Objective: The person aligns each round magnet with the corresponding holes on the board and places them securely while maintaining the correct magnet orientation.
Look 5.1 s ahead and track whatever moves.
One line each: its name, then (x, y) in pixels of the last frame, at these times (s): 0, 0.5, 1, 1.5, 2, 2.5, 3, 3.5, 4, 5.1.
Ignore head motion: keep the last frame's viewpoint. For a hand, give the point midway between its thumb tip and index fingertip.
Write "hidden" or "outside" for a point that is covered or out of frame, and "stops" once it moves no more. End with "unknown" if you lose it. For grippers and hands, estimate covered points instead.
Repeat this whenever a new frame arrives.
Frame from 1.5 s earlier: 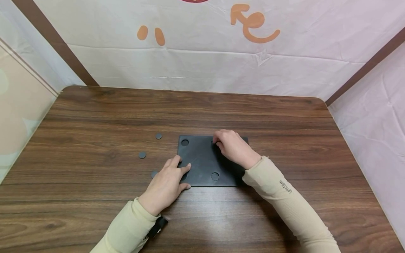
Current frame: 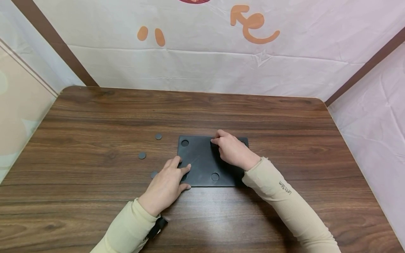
right hand: (207, 143) (206, 143) (207, 145) (207, 150) (211, 154) (215, 158) (220, 162) (223, 167) (227, 172) (229, 176)

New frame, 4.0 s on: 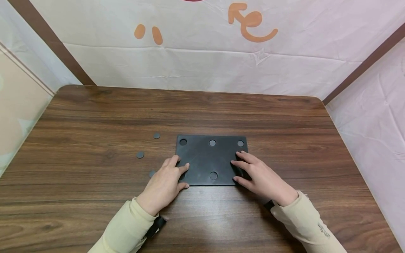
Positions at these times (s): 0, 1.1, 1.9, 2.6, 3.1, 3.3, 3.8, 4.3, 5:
left hand: (181, 174) (181, 174) (181, 174) (181, 174) (180, 173) (178, 170) (173, 162) (167, 155) (159, 146)

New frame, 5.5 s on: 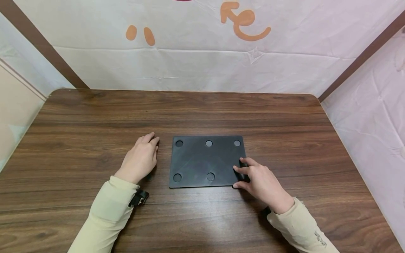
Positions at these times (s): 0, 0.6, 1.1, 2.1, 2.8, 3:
round dark gray magnet: hidden hidden (154, 142) (155, 144) (160, 146) (161, 146)

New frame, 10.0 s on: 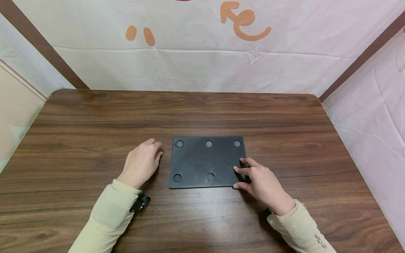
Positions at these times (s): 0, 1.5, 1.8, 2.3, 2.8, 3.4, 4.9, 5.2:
round dark gray magnet: (135, 159) (135, 159) (135, 159) (135, 158) (136, 158) (139, 158) (160, 164) (165, 165)
left hand: (153, 153) (131, 158) (131, 157) (131, 157) (130, 159) (133, 157) (153, 164) (157, 166)

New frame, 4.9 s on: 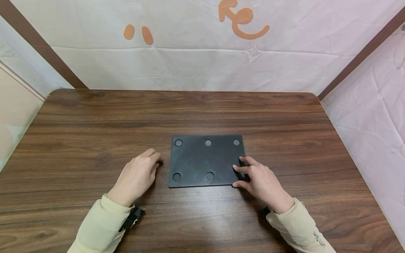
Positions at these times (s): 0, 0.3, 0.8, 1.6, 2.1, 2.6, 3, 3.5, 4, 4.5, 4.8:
round dark gray magnet: (159, 163) (164, 164) (170, 167) (176, 174) (177, 176) (177, 176) (177, 177) (177, 177) (178, 178) (178, 178) hidden
left hand: (152, 163) (156, 165) (162, 167) (168, 172) (170, 175) stops

